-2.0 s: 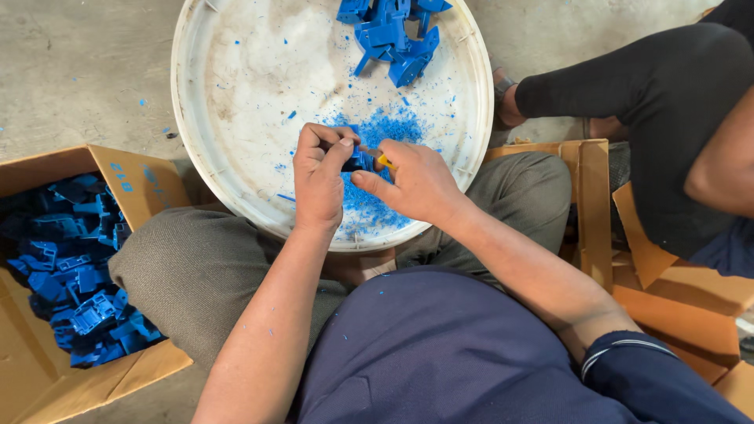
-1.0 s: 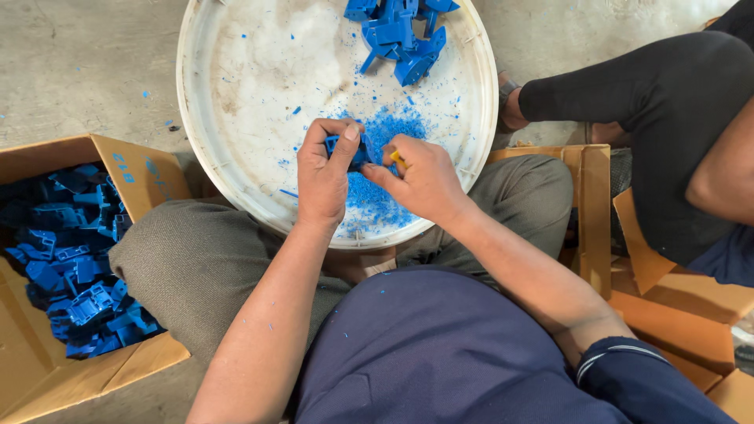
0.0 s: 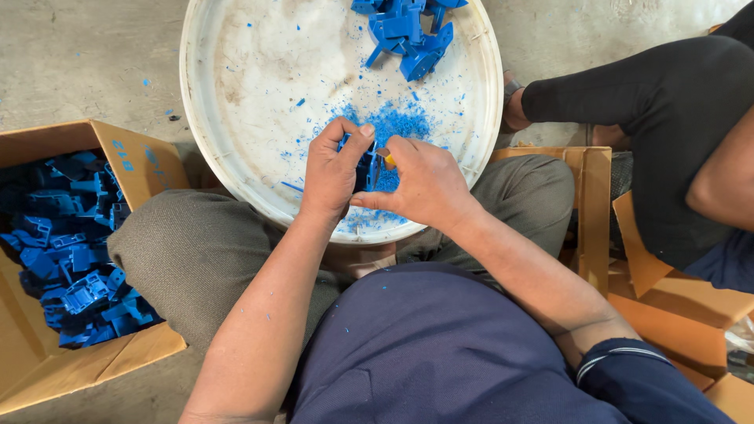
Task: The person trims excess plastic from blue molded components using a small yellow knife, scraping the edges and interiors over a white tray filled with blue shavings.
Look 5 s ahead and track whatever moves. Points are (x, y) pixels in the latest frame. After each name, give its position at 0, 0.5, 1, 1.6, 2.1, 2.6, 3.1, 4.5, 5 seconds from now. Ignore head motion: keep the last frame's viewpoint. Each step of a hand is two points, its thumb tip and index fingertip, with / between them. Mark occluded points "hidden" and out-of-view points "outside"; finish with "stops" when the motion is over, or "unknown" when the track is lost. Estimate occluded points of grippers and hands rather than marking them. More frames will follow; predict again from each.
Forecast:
blue molded plastic component: (365, 167) (365, 167) (365, 164) (363, 164) (361, 163) (362, 162) (356, 156) stops
small yellow utility knife: (389, 159) (387, 162) (388, 161) (386, 160) (383, 170) (385, 167) (385, 177) (389, 154) (385, 158)
left hand: (368, 129)/(361, 147) (366, 127)/(361, 145) (364, 125)/(360, 145) (363, 122)/(360, 144) (362, 120)/(360, 142) (361, 120)/(358, 142) (348, 115)/(347, 138) (343, 111)/(341, 128) (347, 114)/(347, 133)
right hand: (356, 206)/(389, 160) (355, 205)/(392, 164) (353, 201)/(389, 165) (351, 205)/(387, 162) (348, 202)/(388, 170) (349, 201)/(388, 170) (352, 193)/(390, 184) (358, 184)/(382, 157) (356, 183)/(385, 161)

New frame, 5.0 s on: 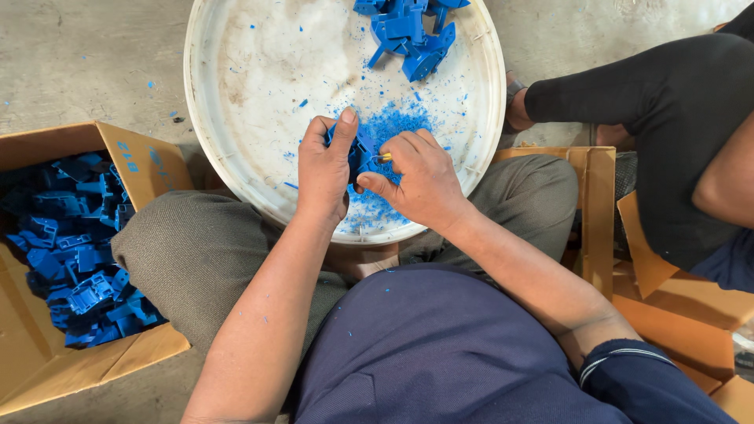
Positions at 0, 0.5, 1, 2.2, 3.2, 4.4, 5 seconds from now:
small yellow utility knife: (386, 157) (386, 158) (383, 159) (387, 170) (395, 165) (400, 188) (382, 179)
left hand: (348, 113)/(348, 132) (350, 112)/(348, 134) (358, 114)/(348, 139) (373, 124)/(357, 143) (366, 123)/(359, 145) (345, 118)/(349, 140) (338, 136)/(331, 145)
right hand: (357, 182)/(386, 160) (357, 183)/(386, 161) (358, 181)/(382, 160) (359, 197)/(393, 175) (380, 177)/(379, 173) (391, 162)/(386, 156) (395, 190)/(381, 186)

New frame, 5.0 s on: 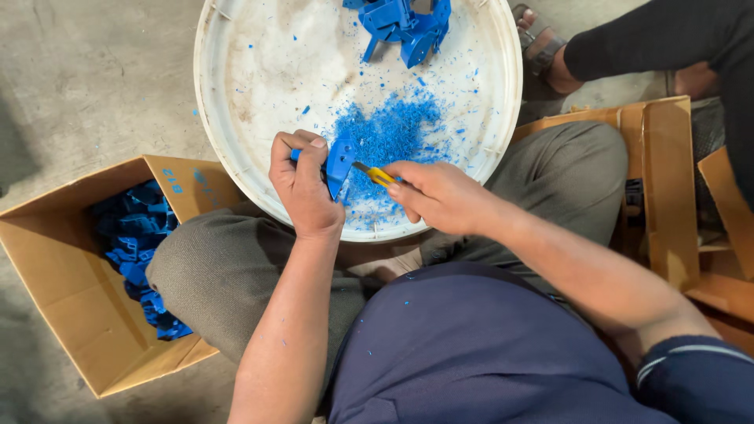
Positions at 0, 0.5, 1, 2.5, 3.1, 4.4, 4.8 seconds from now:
blue molded plastic component: (338, 163) (342, 165) (333, 159) hidden (370, 192) (328, 179) (340, 188)
small yellow utility knife: (382, 178) (369, 183) (374, 171) (396, 161) (403, 165) (395, 195) (372, 196)
left hand: (320, 145)/(313, 156) (320, 144)/(315, 158) (311, 141)/(309, 153) (380, 136)/(366, 142) (338, 163)/(358, 166) (308, 154)/(317, 175) (323, 163)/(317, 176)
right hand: (394, 189)/(384, 185) (379, 194)/(380, 203) (387, 187)/(373, 165) (408, 172)/(410, 168) (392, 179)/(394, 188) (388, 195)/(374, 199) (384, 206)/(372, 191)

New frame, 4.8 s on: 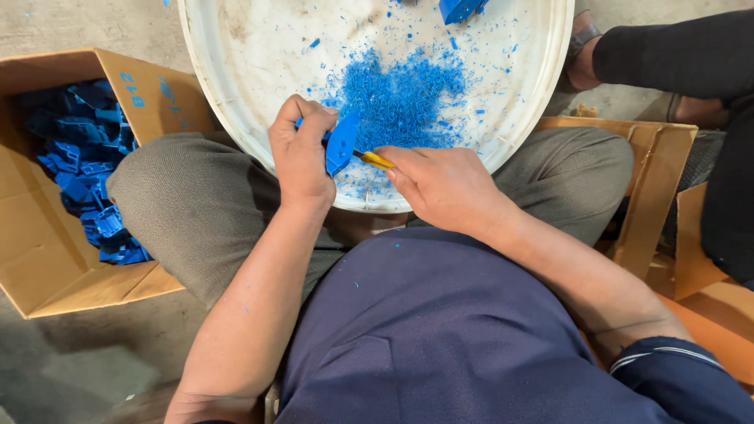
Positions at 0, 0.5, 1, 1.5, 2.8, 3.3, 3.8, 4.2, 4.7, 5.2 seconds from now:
blue molded plastic component: (342, 144) (345, 146) (345, 151) (369, 141) (371, 153) (375, 156) (373, 153) (373, 143) (375, 146) (376, 151)
small yellow utility knife: (378, 160) (369, 179) (377, 171) (404, 133) (400, 166) (396, 167) (395, 164) (396, 154) (399, 144) (413, 158)
left hand: (328, 112)/(319, 125) (330, 115)/(320, 131) (334, 121)/(319, 138) (348, 113)/(344, 135) (396, 196)/(388, 140) (402, 197)/(392, 144) (412, 183)/(390, 138) (416, 167)/(387, 131) (425, 164)/(381, 124) (415, 186)/(392, 133)
right hand: (390, 173)/(379, 155) (382, 190)/(369, 179) (388, 189)/(379, 172) (393, 155)/(397, 153) (411, 178)/(408, 158) (405, 178)/(405, 160) (416, 175)/(407, 152) (410, 167)/(407, 145) (416, 161)/(411, 142) (418, 167)/(419, 156)

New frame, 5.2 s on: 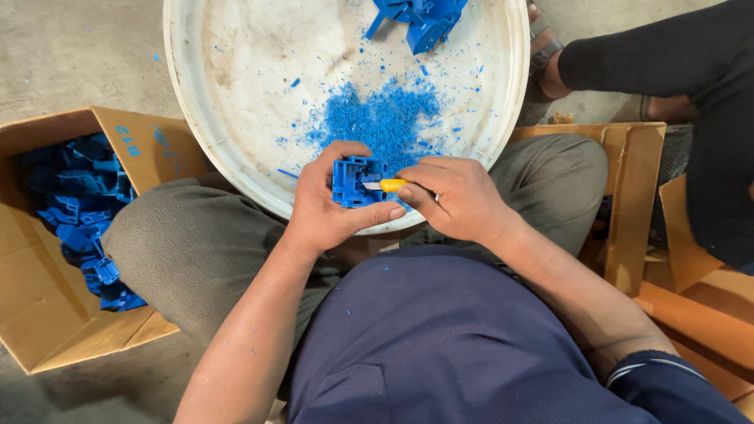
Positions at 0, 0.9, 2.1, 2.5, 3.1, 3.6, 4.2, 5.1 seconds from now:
small yellow utility knife: (394, 185) (390, 180) (386, 186) (384, 183) (385, 172) (378, 177) (379, 169) (388, 182)
left hand: (398, 212)/(372, 164) (399, 200)/(369, 162) (381, 200)/(369, 162) (387, 200)/(367, 164) (402, 189)/(360, 156) (404, 192)/(364, 156) (394, 180)/(363, 151) (395, 202)/(370, 161)
right hand: (399, 194)/(400, 182) (398, 185)/(399, 176) (394, 187)/(403, 193) (392, 188)/(396, 184) (397, 174)/(401, 179) (397, 186)/(398, 187) (389, 176)/(387, 188) (396, 190)/(391, 170)

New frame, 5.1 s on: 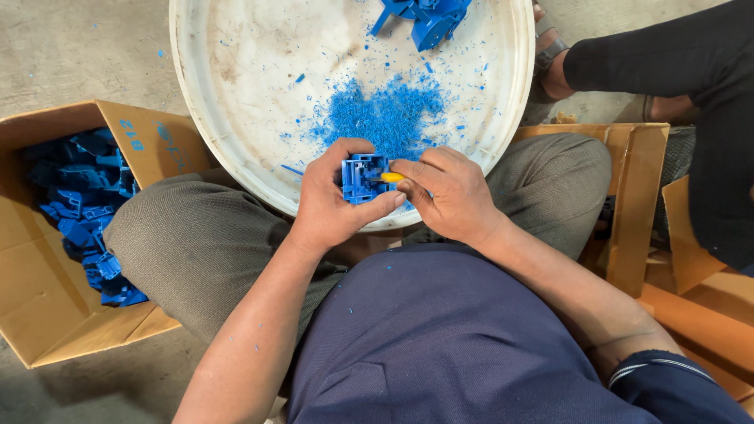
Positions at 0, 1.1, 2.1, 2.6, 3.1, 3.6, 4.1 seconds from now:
small yellow utility knife: (392, 178) (389, 181) (388, 189) (395, 192) (392, 193) (392, 188) (394, 195)
left hand: (400, 198)/(375, 157) (396, 196)/(373, 157) (388, 207)/(378, 164) (389, 214)/(382, 170) (392, 217)/(384, 171) (397, 208)/(383, 167) (393, 215)/(387, 171)
right hand: (400, 186)/(395, 166) (398, 185)/(392, 175) (396, 196)/(395, 181) (398, 203)/(399, 184) (397, 202)/(397, 184) (400, 199)/(398, 183) (400, 203)/(401, 190)

